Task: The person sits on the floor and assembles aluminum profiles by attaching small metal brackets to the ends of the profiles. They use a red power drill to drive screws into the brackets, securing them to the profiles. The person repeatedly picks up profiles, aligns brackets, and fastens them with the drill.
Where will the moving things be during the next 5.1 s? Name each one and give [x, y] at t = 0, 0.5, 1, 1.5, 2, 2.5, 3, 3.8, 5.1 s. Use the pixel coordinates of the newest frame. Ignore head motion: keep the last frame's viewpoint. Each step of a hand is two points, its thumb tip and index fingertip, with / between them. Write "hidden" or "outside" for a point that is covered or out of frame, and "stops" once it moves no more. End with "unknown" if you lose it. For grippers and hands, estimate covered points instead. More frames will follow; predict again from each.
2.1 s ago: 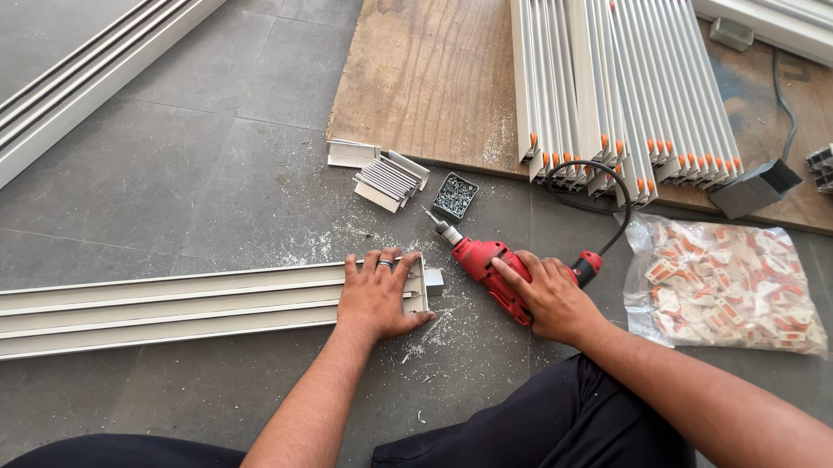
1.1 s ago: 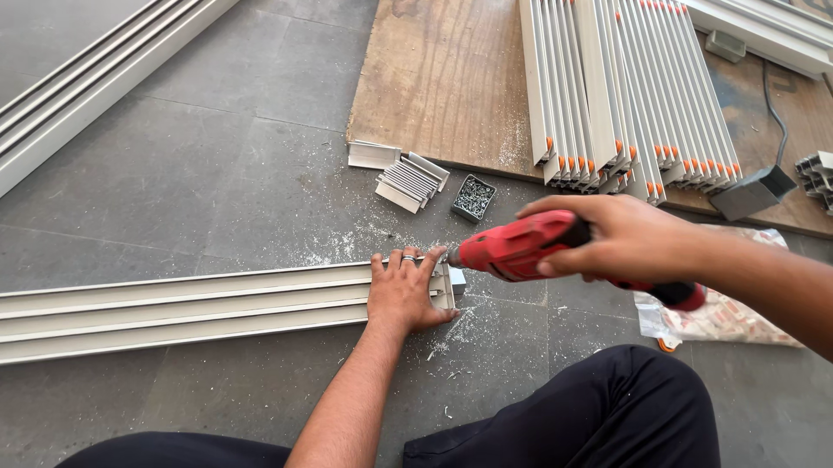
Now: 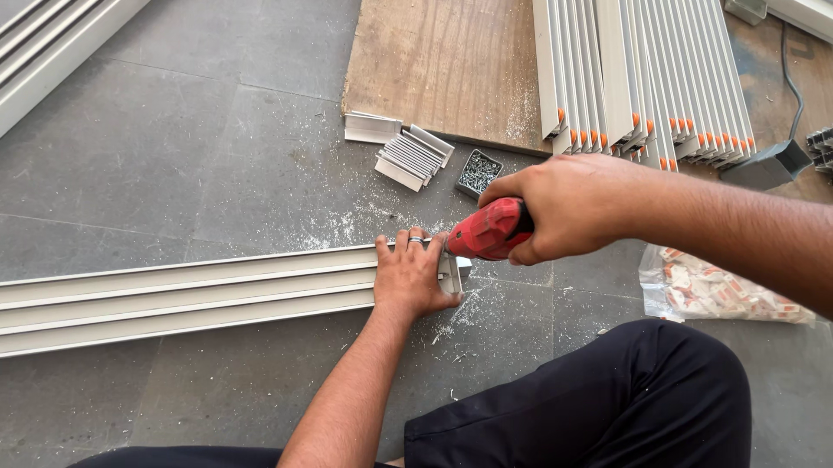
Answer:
red power drill: [495, 229] [488, 228] [482, 230] [484, 227] [487, 238] [591, 244] [607, 246] [591, 210] [557, 238]
left hand: [458, 304]/[439, 232] [459, 303]/[440, 232] [459, 303]/[438, 234] [458, 302]/[438, 233] [461, 307]/[436, 223] [469, 314]/[438, 218] [463, 316]/[440, 214] [467, 175]/[467, 175] [405, 160]/[418, 165]
right hand: [522, 264]/[492, 203] [526, 255]/[478, 207] [520, 257]/[474, 211] [520, 252]/[477, 209] [528, 260]/[476, 222] [586, 283]/[592, 218] [616, 267]/[600, 220] [619, 212]/[583, 204] [586, 262]/[553, 229]

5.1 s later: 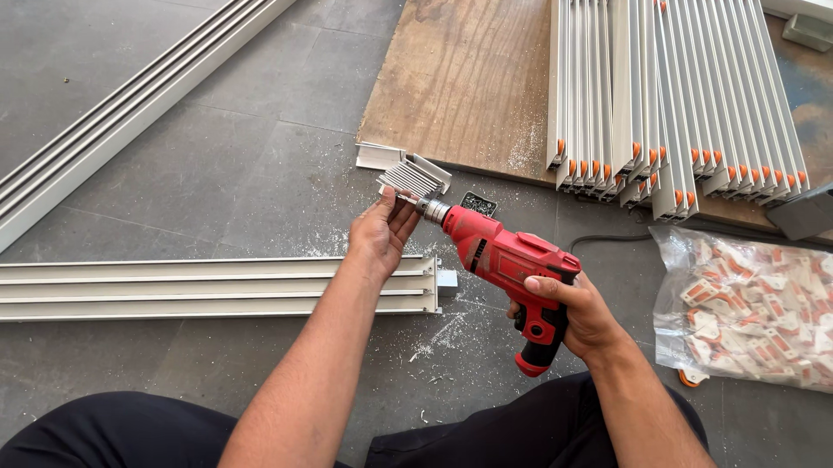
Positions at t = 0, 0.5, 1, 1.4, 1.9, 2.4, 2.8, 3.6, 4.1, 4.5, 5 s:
red power drill: [510, 260] [507, 255] [525, 263] [441, 271] [414, 278] [413, 300] [409, 307] [425, 287] [426, 294] [483, 296] [543, 233]
left hand: [387, 186]/[403, 192] [408, 249]/[381, 214] [443, 311]/[405, 248] [443, 316]/[406, 249] [444, 315]/[409, 246] [442, 303]/[410, 243] [438, 306]/[409, 241] [437, 313]/[412, 242] [437, 303]/[412, 236] [433, 303]/[407, 231] [422, 308]/[402, 234]
right hand: [530, 283]/[515, 252] [531, 282]/[517, 237] [558, 297]/[547, 240] [470, 308]/[461, 248] [458, 312]/[431, 259] [472, 345]/[412, 296] [468, 345]/[405, 304] [477, 318]/[436, 270] [477, 328]/[430, 277] [528, 344]/[492, 279] [541, 269]/[554, 220]

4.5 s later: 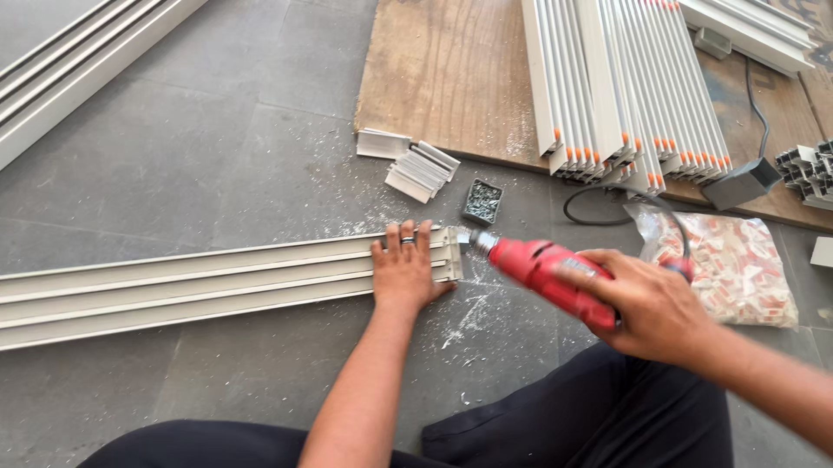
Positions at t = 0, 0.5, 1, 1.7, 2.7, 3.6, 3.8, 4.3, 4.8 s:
red power drill: [557, 277] [561, 216] [565, 223] stops
long ribbed aluminum profile: [229, 283] [229, 283] [235, 290] [178, 297] [75, 308] [126, 85] [405, 201] [386, 300] [261, 305]
left hand: [454, 289]/[422, 219] [444, 296]/[418, 223] [443, 293]/[418, 220] [427, 288]/[408, 212] [95, 297]/[125, 306] outside [336, 161]/[258, 180] [432, 247]/[378, 251] [348, 288]/[323, 243]
right hand: [584, 318]/[553, 261] [551, 250]/[566, 204] [564, 236]/[589, 200] [517, 275]/[541, 233] [374, 297]/[343, 229] [718, 39]/[601, 0] outside/[742, 64] [563, 273]/[532, 251] [493, 276]/[463, 270]

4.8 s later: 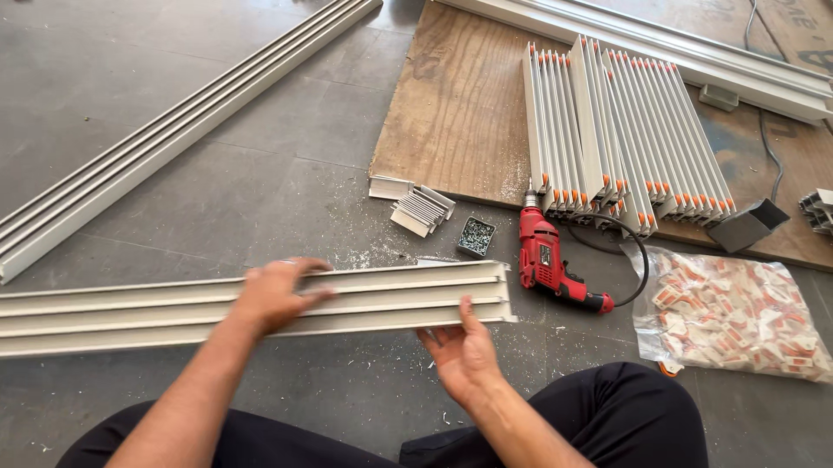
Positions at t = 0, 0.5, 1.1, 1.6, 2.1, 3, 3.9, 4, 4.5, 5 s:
long ribbed aluminum profile: [260, 308] [209, 307] [198, 312] [193, 306] [198, 313] [214, 310] [225, 308] [225, 309] [229, 307] [244, 303]
small rectangular metal block: [436, 261] [439, 273] [445, 304] [450, 305] [450, 305] hidden hidden hidden [450, 299] [454, 304]
small aluminum angle bracket: hidden hidden hidden [432, 196] [484, 224] [439, 289] [449, 303] [445, 303] [437, 303] [439, 307]
left hand: [338, 303]/[324, 268] [297, 334]/[299, 271] [319, 337]/[319, 273] [328, 340]/[325, 272] [331, 342]/[329, 274] [348, 339]/[343, 273] [354, 341]/[348, 273] [355, 340]/[349, 273] [364, 340]/[350, 273] [446, 338]/[434, 276]
right hand: [467, 297]/[446, 295] [462, 287]/[466, 271] [445, 298]/[450, 279] [421, 223]/[426, 224] [476, 245]/[492, 224] [444, 299]/[444, 283] [444, 279]/[445, 298] [440, 280]/[442, 297] [458, 295]/[459, 287] [451, 316]/[450, 295]

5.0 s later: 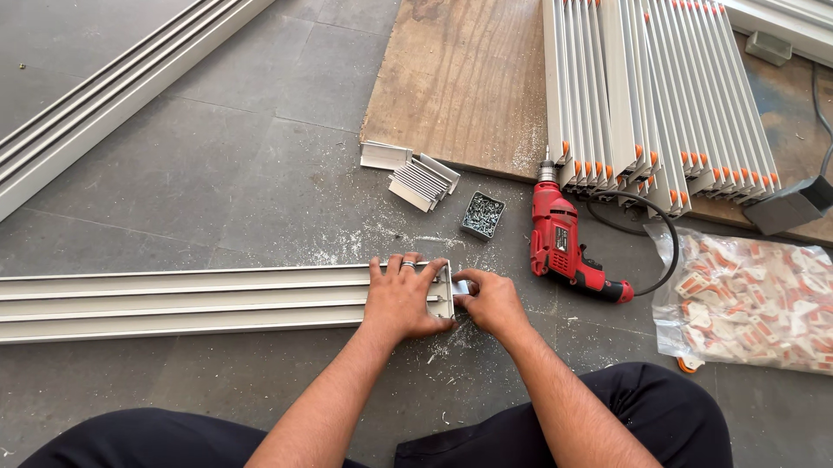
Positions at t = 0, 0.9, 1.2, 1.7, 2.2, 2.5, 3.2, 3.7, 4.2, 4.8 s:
red power drill: [558, 238] [558, 238] [558, 238] [546, 222] [538, 275] [520, 289] stops
right hand: [456, 301]/[456, 277] [459, 289]/[450, 272] [457, 291]/[447, 276] [532, 224]/[579, 200] [532, 294]/[543, 243] [517, 287]/[519, 256] [484, 204]/[486, 200] [483, 207]/[486, 202] [465, 218]/[459, 209] [459, 233]/[457, 222]

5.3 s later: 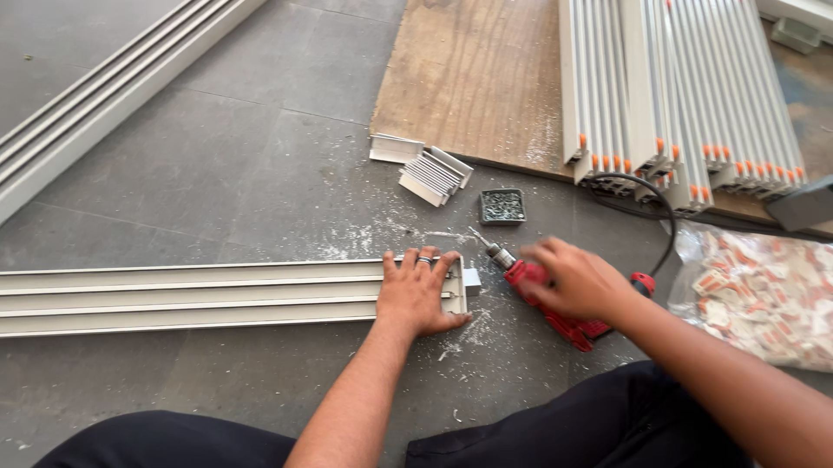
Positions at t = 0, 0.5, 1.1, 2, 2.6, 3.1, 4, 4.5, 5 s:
red power drill: [549, 302] [554, 296] [585, 276] [462, 240] [427, 232] [413, 230] [416, 227] [407, 235] [452, 214]
right hand: [528, 289]/[525, 255] [594, 329]/[546, 283] [612, 336]/[612, 251] [499, 256]/[505, 217] [516, 284]/[498, 218] [522, 278]/[480, 225] [519, 269]/[470, 227] [511, 256]/[466, 238] [544, 266]/[523, 195]

